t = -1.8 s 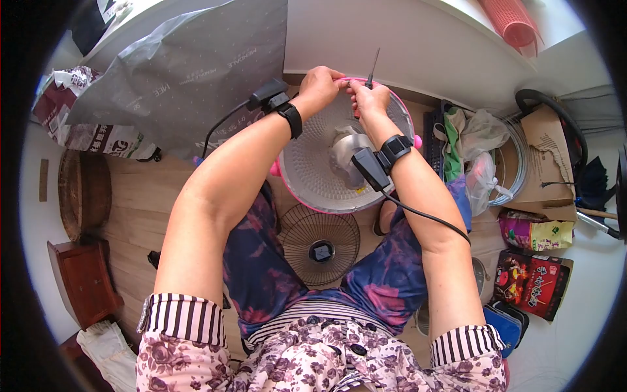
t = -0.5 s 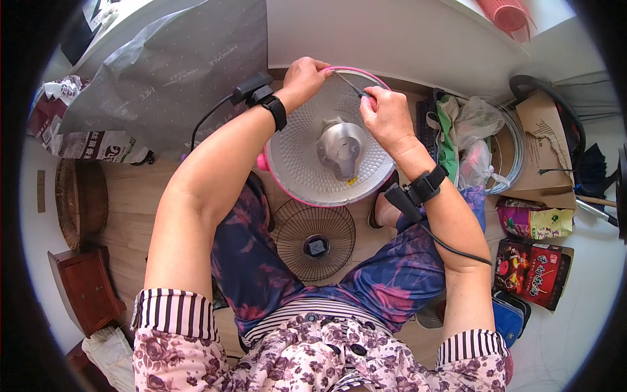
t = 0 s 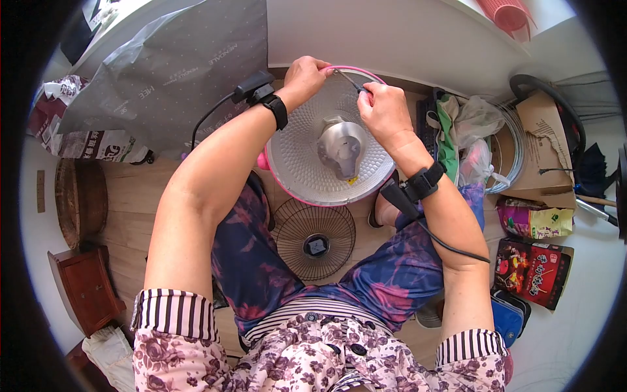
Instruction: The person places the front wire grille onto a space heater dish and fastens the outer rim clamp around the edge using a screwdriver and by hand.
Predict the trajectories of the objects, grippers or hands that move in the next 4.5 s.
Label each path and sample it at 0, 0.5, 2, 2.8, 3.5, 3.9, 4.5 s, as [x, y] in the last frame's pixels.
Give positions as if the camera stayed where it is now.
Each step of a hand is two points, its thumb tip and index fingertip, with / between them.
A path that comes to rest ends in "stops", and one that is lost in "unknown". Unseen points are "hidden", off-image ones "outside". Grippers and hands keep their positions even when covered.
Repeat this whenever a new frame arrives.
right hand: [363, 94]/[365, 92] [360, 94]/[364, 94] [359, 94]/[364, 98] [364, 92]/[361, 77] [355, 86]/[362, 84] stops

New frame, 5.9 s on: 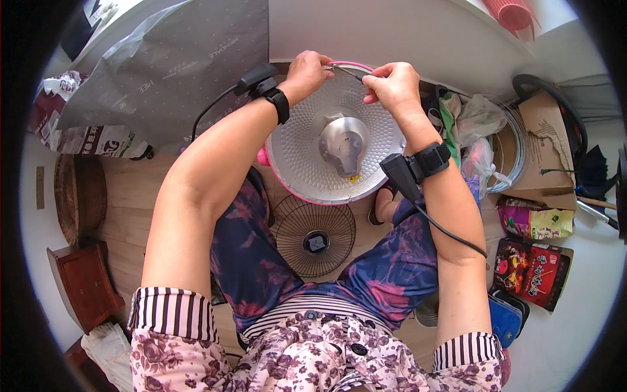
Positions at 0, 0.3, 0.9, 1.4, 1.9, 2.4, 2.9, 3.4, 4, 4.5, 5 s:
red and black handled screwdriver: [364, 80] [358, 81] [360, 76] [356, 78] [350, 67] [358, 70] [356, 72] [363, 77] [360, 71] stops
right hand: [368, 79]/[371, 79] [360, 85]/[366, 75] [366, 76]/[368, 74] [360, 83]/[360, 72] [351, 71]/[357, 70] [360, 67]/[366, 64] [358, 74]/[369, 77] [366, 77]/[375, 75] [364, 72]/[374, 68] [362, 77]/[366, 71] [362, 71]/[368, 72]

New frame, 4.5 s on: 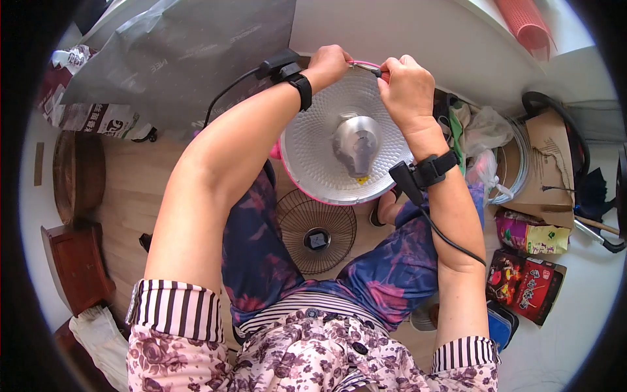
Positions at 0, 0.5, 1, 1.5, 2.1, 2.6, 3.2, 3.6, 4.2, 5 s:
red and black handled screwdriver: [377, 73] [380, 74] [379, 73] [402, 63] [404, 62] [389, 62] [396, 67] [396, 65] [401, 64] [384, 134]
left hand: [348, 66]/[349, 60] [346, 64]/[346, 59] [347, 64]/[347, 59] [345, 62]/[355, 54] [343, 59]/[345, 55] [344, 58]/[345, 58] [342, 59]/[345, 57] [343, 63]/[343, 59] [342, 56]/[339, 56] [320, 53]/[311, 55]
right hand: [384, 78]/[388, 73] [384, 72]/[390, 74] [382, 72]/[388, 72] [404, 62]/[408, 65] [408, 59]/[410, 64] [396, 56]/[391, 71] [383, 75]/[386, 79] [384, 75]/[387, 78] [390, 71]/[393, 74] [368, 137]/[381, 141]

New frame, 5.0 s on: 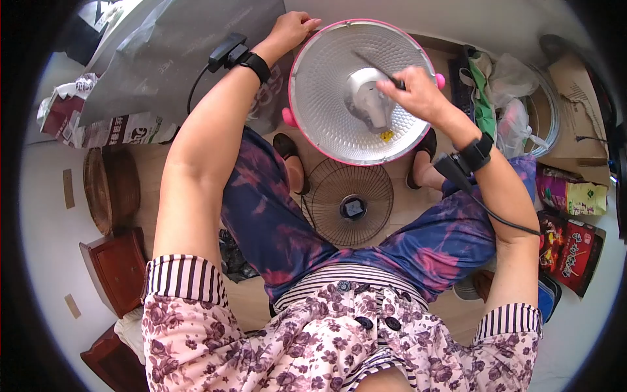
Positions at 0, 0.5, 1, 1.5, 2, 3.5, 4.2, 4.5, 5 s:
red and black handled screwdriver: [397, 82] [404, 147] [405, 175] [393, 187] [399, 193] [488, 130] [460, 72] [451, 75] [449, 69]
round wire heater grille: [352, 206] [352, 206] [352, 206] [351, 205] [355, 217] [398, 182] [376, 90] stops

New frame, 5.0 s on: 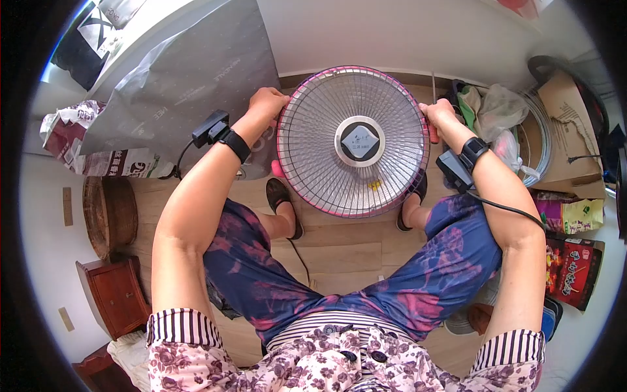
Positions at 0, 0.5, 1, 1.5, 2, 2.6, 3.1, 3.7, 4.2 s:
red and black handled screwdriver: [434, 108] [434, 105] [433, 107] [432, 103] [431, 101] [430, 101] [430, 100] [431, 99] [411, 95]
right hand: [418, 104]/[428, 115] [421, 106]/[429, 115] [420, 108]/[429, 115] [419, 106]/[430, 109] [418, 105]/[429, 110] [417, 105]/[430, 110] [418, 104]/[430, 107] [419, 104]/[431, 107] [397, 99]/[408, 99]

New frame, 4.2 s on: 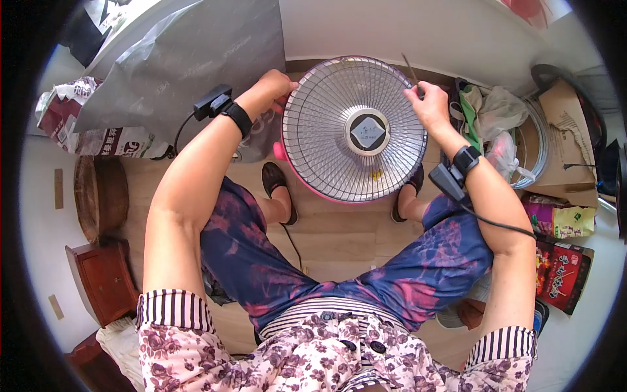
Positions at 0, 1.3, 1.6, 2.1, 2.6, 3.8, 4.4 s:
red and black handled screwdriver: [418, 88] [451, 88] [444, 99] [431, 105] [431, 105] [426, 118] [428, 122]
left hand: [299, 84]/[295, 91] [292, 85]/[297, 92] [296, 80]/[302, 92] [297, 81]/[308, 92] [302, 80]/[315, 94] [302, 82]/[313, 98] [294, 144]/[301, 157]
right hand: [405, 91]/[415, 92] [437, 91]/[434, 97] [433, 101]/[434, 110] [409, 114]/[418, 106] [408, 114]/[424, 116] [403, 123]/[423, 134] [406, 120]/[425, 138]

